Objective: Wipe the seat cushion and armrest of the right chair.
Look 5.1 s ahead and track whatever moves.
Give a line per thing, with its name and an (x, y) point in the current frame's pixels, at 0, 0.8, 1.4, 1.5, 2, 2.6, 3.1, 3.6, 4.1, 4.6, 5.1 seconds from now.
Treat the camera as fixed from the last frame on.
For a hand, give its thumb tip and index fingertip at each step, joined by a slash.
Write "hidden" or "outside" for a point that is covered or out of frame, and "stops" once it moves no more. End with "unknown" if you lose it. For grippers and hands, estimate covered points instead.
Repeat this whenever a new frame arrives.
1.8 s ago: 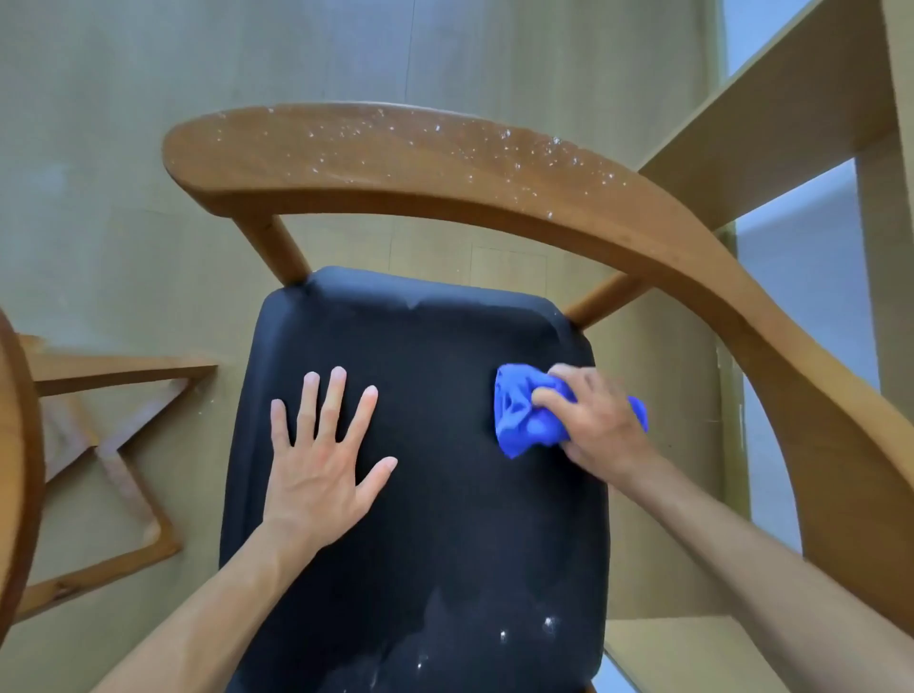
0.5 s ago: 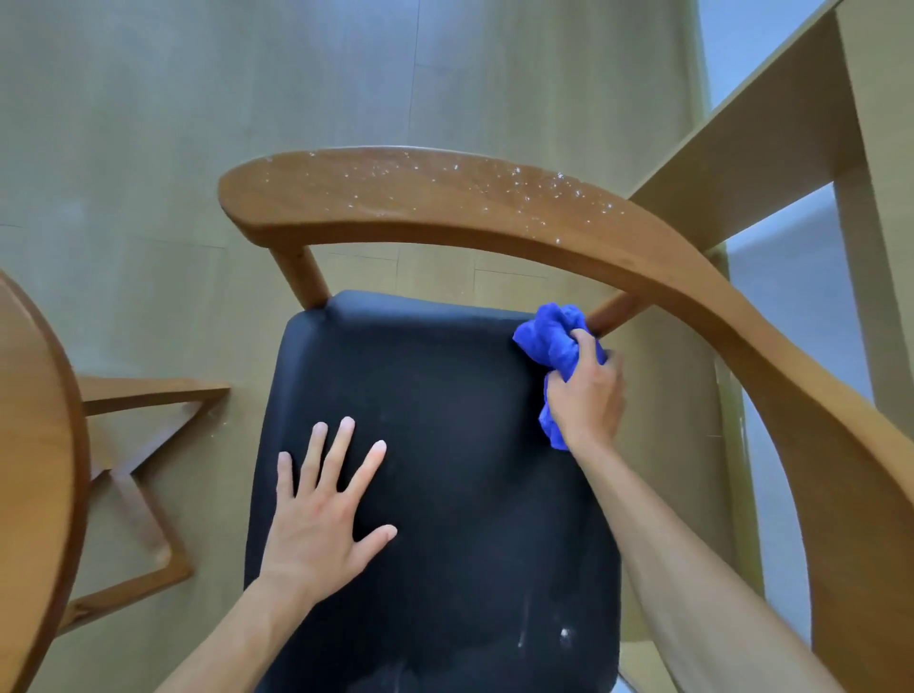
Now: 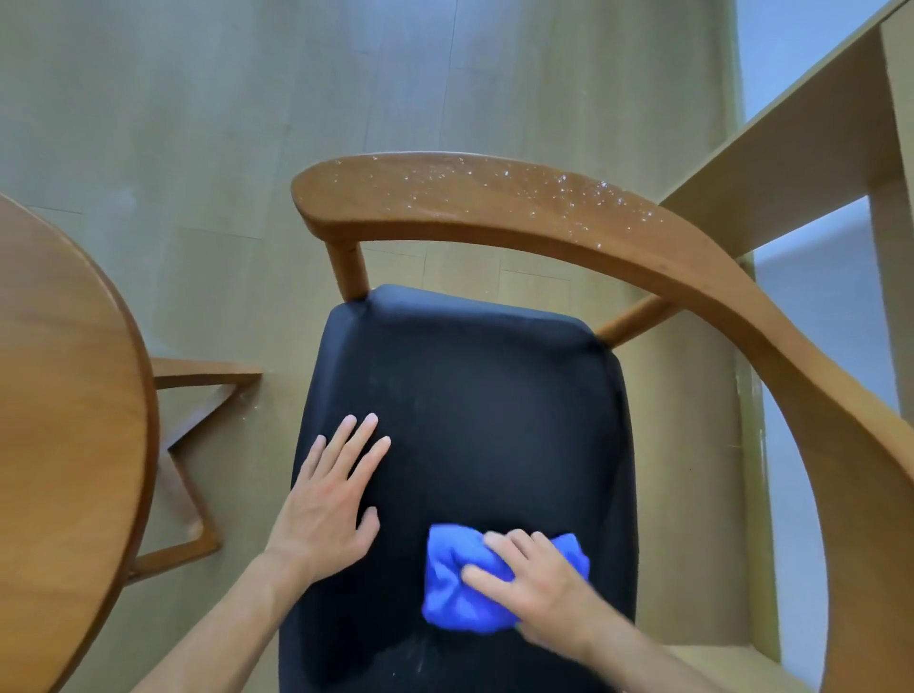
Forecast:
blue cloth: (478, 574) (537, 465) (528, 555) (575, 495) (583, 536) outside (606, 663) (438, 595) (421, 561) (433, 513) (414, 475)
left hand: (366, 513)/(381, 442) (346, 569)/(372, 501) (342, 565)/(371, 499) (342, 567)/(372, 500) (341, 567)/(371, 499) (341, 569)/(370, 499) (340, 568)/(368, 500) (327, 556)/(369, 498) (338, 534)/(357, 487) (473, 577)/(448, 492) (439, 503)/(428, 455)
right hand: (518, 581)/(476, 562) (565, 486)/(544, 446) (569, 551)/(532, 539) (595, 529)/(581, 488) (624, 558)/(591, 526) outside (635, 668)/outside (471, 637)/(438, 596) (410, 571)/(426, 507) (518, 512)/(528, 470) (516, 509)/(530, 465)

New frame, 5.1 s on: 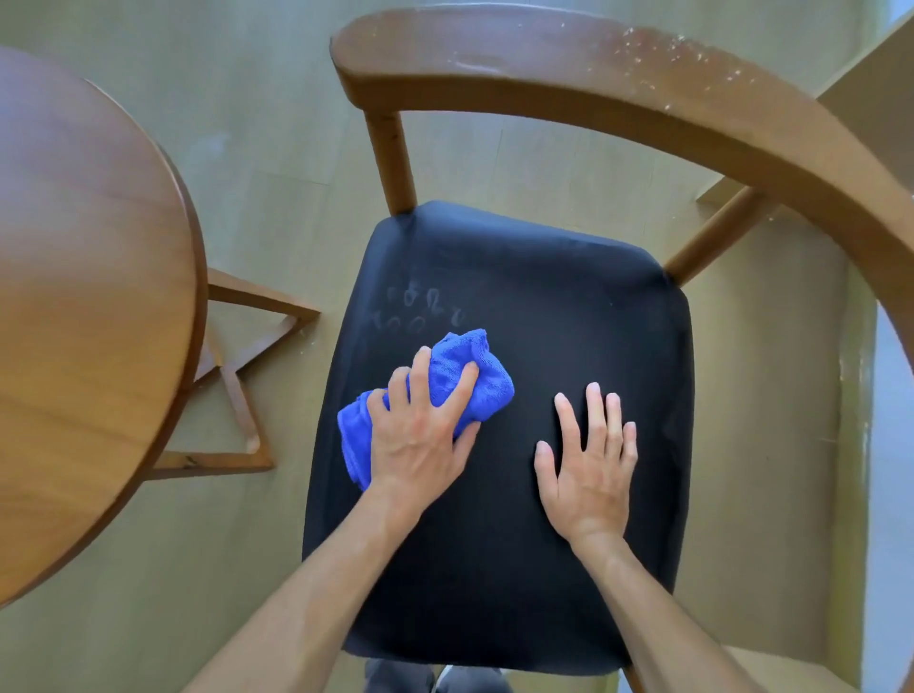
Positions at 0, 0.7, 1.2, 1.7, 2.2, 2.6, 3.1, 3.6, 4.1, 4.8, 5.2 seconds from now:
blue cloth: (443, 389) (456, 471) (413, 328) (368, 255) (354, 508) (392, 374) (360, 443) (373, 445) (467, 412) (500, 522) (474, 437)
left hand: (466, 420)/(458, 370) (445, 488)/(471, 457) (409, 357)/(419, 317) (368, 268)/(368, 228) (350, 538)/(368, 492) (380, 378)/(383, 335) (366, 427)/(369, 398) (382, 453)/(366, 400) (340, 328)/(376, 305) (399, 487)/(412, 480) (403, 365)/(422, 350)
right hand: (548, 440)/(568, 397) (548, 441)/(569, 396) (549, 440)/(569, 397) (550, 441)/(571, 398) (550, 441)/(571, 399) (548, 441)/(570, 397) (542, 443)/(556, 403) (452, 408)/(431, 394) (612, 395)/(603, 373) (606, 538)/(601, 530) (571, 405)/(559, 388)

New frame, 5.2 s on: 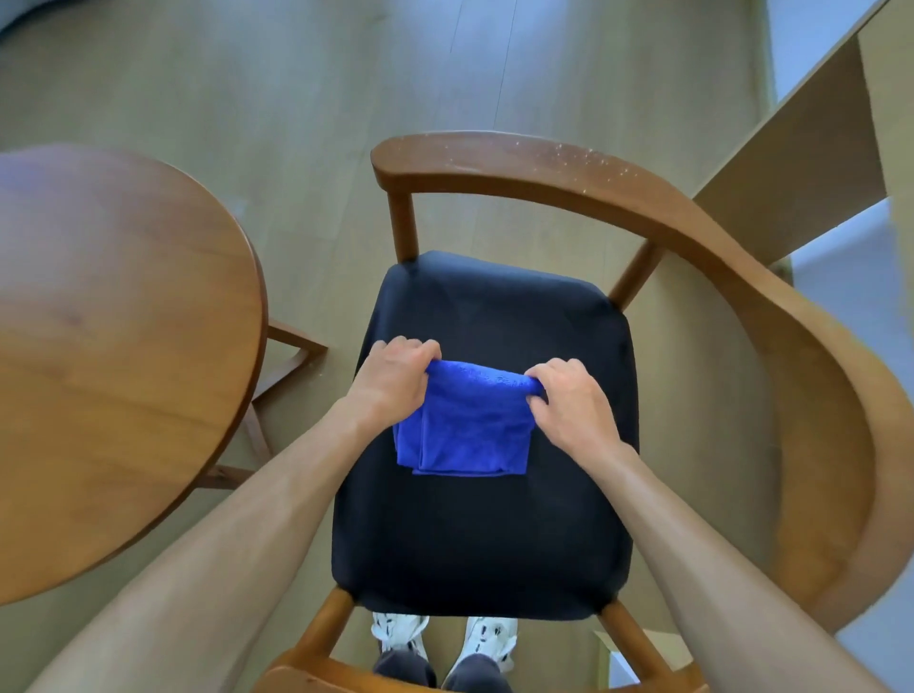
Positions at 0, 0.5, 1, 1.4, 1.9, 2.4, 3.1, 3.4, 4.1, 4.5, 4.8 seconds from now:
blue cloth: (471, 417) (483, 440) (485, 440) (419, 403) (509, 430) (521, 417) (543, 399) (520, 406) (563, 415) (579, 371) (413, 287)
left hand: (418, 365)/(431, 356) (431, 447)/(452, 418) (484, 473)/(497, 424) (417, 427)/(435, 394) (521, 471)/(522, 417) (437, 433)/(424, 372) stops
right hand: (540, 390)/(531, 379) (570, 443)/(554, 432) (546, 457)/(550, 420) (547, 456)/(550, 417) (575, 430)/(569, 412) (471, 419)/(509, 391) (546, 407)/(540, 365) (516, 441)/(534, 395) (572, 464)/(571, 414) (603, 384)/(593, 343) (419, 313)/(427, 283)

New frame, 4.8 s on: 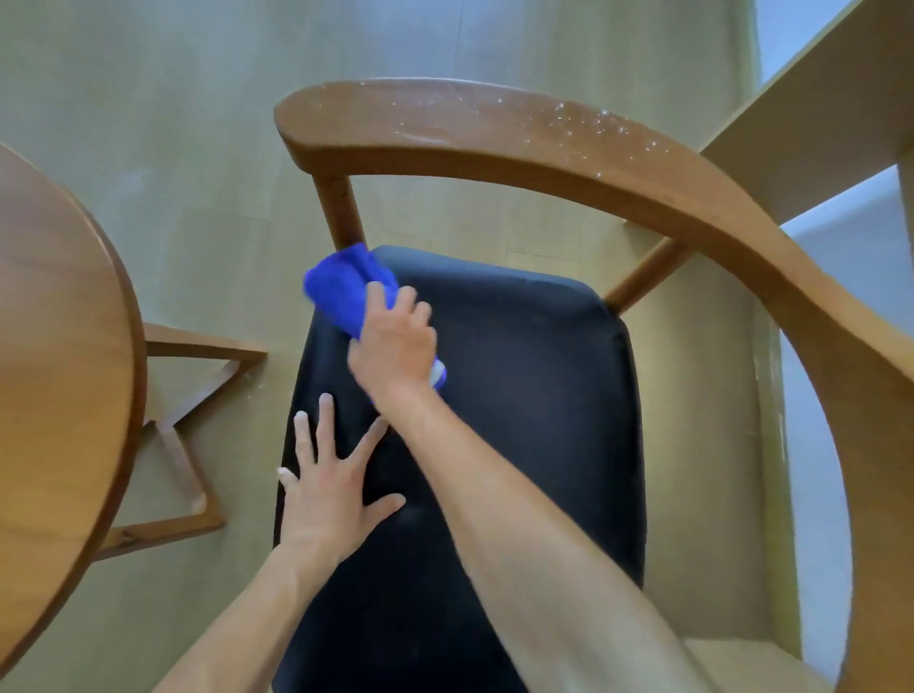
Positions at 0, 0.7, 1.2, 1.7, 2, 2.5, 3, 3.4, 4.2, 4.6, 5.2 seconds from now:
blue cloth: (360, 300) (432, 267) (505, 410) (526, 617) outside outside outside outside outside outside outside
left hand: (399, 487)/(375, 409) (403, 493)/(379, 410) (402, 489)/(380, 409) (366, 538)/(371, 487) (401, 670)/(413, 595) outside outside outside outside outside outside
right hand: (371, 335)/(379, 293) (423, 297)/(445, 263) (545, 455)/(523, 407) (537, 635)/(518, 569) outside outside outside outside outside outside outside

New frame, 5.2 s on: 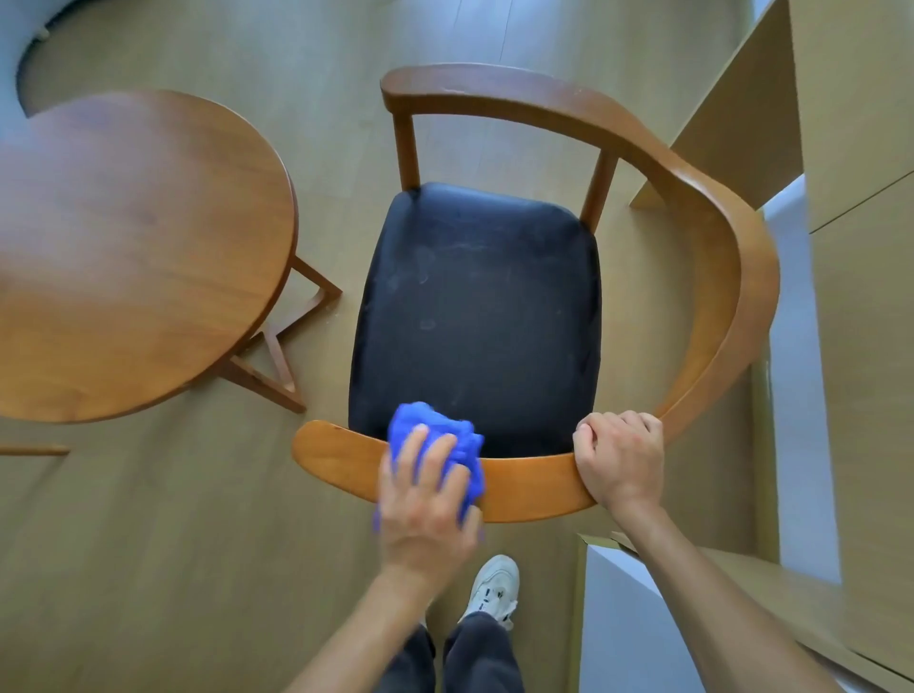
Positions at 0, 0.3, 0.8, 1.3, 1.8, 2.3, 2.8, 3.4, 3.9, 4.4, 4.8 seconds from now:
blue cloth: (433, 454) (551, 459) (447, 469) (603, 465) (543, 467) (506, 478) (672, 399) (750, 221) (742, 261) (725, 210) (678, 170)
left hand: (458, 499)/(456, 476) (592, 494)/(581, 452) (377, 420)/(367, 408) (373, 423)/(367, 416) (375, 420)/(369, 410) (374, 420)/(370, 414) (577, 420)/(559, 427) (672, 421)/(628, 419) (671, 416)/(628, 420) (659, 451)/(625, 445) (640, 407)/(625, 399)
right hand: (595, 423)/(589, 448) (605, 408)/(579, 409) (408, 487)/(427, 437) (552, 468)/(561, 427) (522, 494)/(517, 446) (445, 486)/(465, 444) (655, 417)/(661, 383) (740, 223)/(757, 180) (721, 275)/(729, 239) (717, 231)/(730, 190) (670, 200)/(671, 148)

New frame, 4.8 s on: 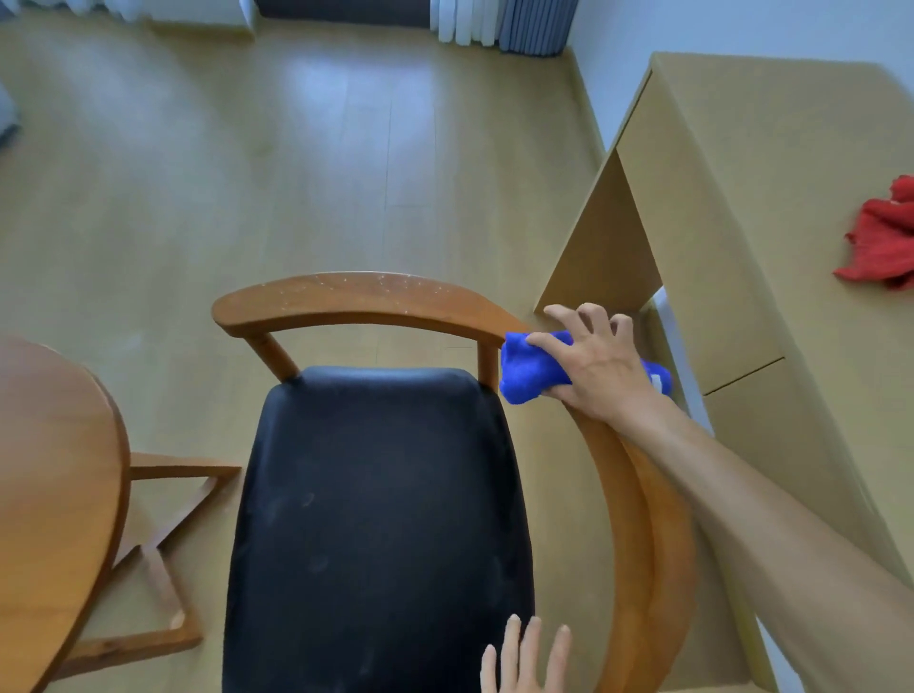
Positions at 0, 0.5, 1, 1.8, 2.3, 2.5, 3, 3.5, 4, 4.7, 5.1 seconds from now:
blue cloth: (557, 366) (527, 320) (456, 294) (370, 286) (226, 321) (260, 303) (328, 291) (385, 288) (423, 295) (394, 297) (389, 342)
left hand: (581, 681)/(563, 653) (525, 284)/(537, 262) (462, 306)/(457, 288) (405, 280)/(392, 266) (221, 285)/(225, 276) (263, 265)/(267, 257) (333, 268)/(335, 256) (406, 275)/(399, 270) (410, 256)/(415, 227) (356, 300)/(384, 262) (376, 281)/(395, 288)
right hand: (557, 397)/(545, 345) (528, 341)/(504, 321) (527, 316)/(533, 328) (474, 281)/(487, 320) (475, 279)/(484, 319) (475, 280)/(485, 318) (474, 277)/(484, 319) (483, 281)/(485, 315) (475, 272)/(474, 275) (409, 312)/(399, 264) (410, 297)/(398, 288)

